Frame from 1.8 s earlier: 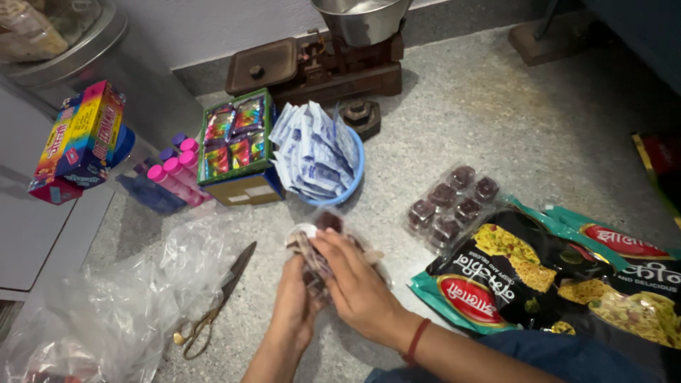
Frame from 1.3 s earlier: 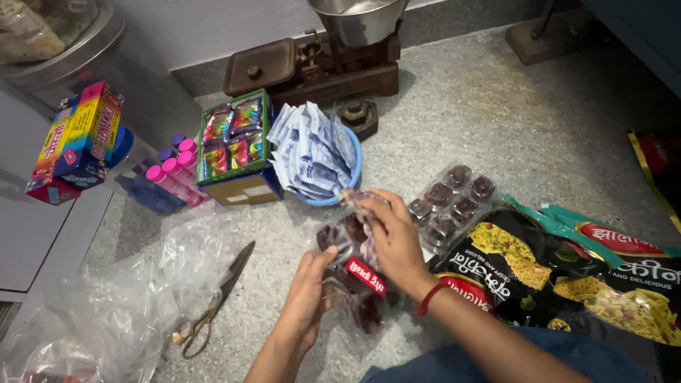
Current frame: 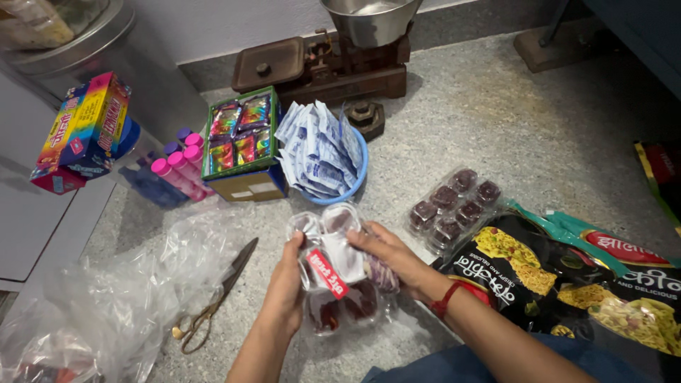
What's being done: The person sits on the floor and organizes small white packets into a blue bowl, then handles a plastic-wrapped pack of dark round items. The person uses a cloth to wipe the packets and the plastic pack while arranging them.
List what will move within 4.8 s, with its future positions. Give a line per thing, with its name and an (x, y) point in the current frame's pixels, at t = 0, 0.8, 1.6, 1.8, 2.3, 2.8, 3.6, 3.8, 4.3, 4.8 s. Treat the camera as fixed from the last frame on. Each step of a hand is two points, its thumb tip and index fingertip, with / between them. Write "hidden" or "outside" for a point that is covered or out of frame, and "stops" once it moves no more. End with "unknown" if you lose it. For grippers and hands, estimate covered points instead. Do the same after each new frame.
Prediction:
clear pack of dark round sweets with red label: (335, 271) (396, 152) (395, 155) (393, 154) (389, 152) (392, 146) (398, 158) stops
clear plastic pack of dark round sweets: (454, 209) (454, 209) (454, 209) (454, 209) (454, 209) (454, 209) (438, 215) (431, 217) (402, 241) (342, 198)
purple patterned cloth: (381, 271) (445, 174) (431, 160) hidden hidden hidden (511, 217) (498, 227) (439, 203) (293, 228)
left hand: (297, 234)/(321, 239) (348, 194)/(358, 195) (326, 186)/(339, 184) (329, 189)/(342, 185) (334, 195)/(347, 192) (341, 201)/(353, 198) (400, 211)/(385, 216) (399, 212)/(392, 223) (376, 227)/(367, 233) (295, 218)/(308, 202)
right hand: (354, 235)/(345, 231) (417, 150)/(430, 140) (408, 152)/(422, 135) (409, 150)/(422, 126) (407, 185)/(397, 154) (411, 176)/(412, 157) (464, 197)/(480, 190) (457, 209)/(473, 195) (409, 195)/(434, 183) (307, 253)/(294, 211)

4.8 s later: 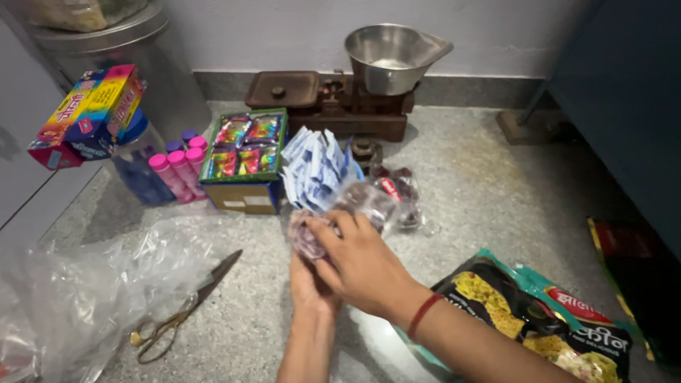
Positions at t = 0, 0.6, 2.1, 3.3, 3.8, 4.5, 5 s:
clear plastic pack of dark round sweets: (354, 218) (327, 166) (328, 165) (373, 225) (367, 230) (359, 200) (348, 200)
purple patterned cloth: (306, 236) (273, 149) (275, 185) hidden hidden (435, 184) (415, 173)
left hand: (297, 229)/(313, 216) (265, 194)/(286, 173) (257, 201)/(282, 185) (356, 226)/(355, 208) (363, 238)/(362, 203) (325, 225)/(333, 200) (313, 218)/(319, 195)
right hand: (315, 263)/(310, 221) (292, 164)/(280, 130) (294, 223)/(289, 179) (299, 222)/(316, 211) (367, 166)/(369, 163) (402, 129)/(395, 146) (419, 144)/(415, 160)

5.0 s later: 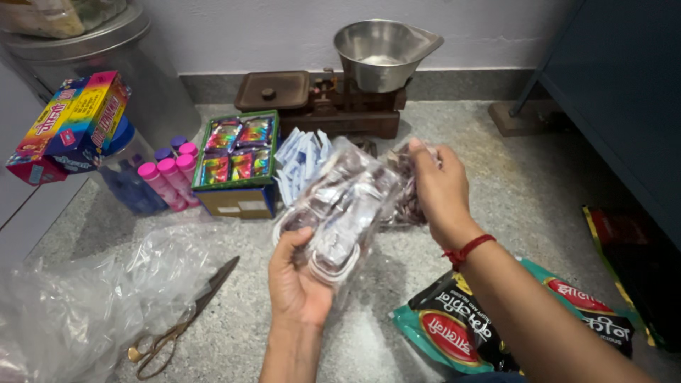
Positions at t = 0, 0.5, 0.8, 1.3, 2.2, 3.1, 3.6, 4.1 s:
clear plastic pack of dark round sweets: (338, 213) (314, 208) (301, 198) (327, 198) (299, 214) (303, 254) (311, 242) (339, 264)
purple patterned cloth: (406, 176) (353, 232) (340, 243) (386, 195) (361, 241) (327, 243) (279, 229) (340, 247)
left hand: (305, 230)/(310, 205) (291, 219)/(297, 198) (278, 209)/(287, 188) (266, 208)/(309, 202) (270, 222)/(290, 207) (246, 233)/(293, 215) (251, 233)/(301, 210) (283, 231)/(328, 210)
right hand: (408, 146)/(406, 162) (336, 196)/(332, 195) (318, 217)/(319, 214) (361, 214)/(366, 183) (320, 240)/(345, 231) (334, 288)/(329, 245) (282, 267)/(268, 228) (308, 195)/(304, 190)

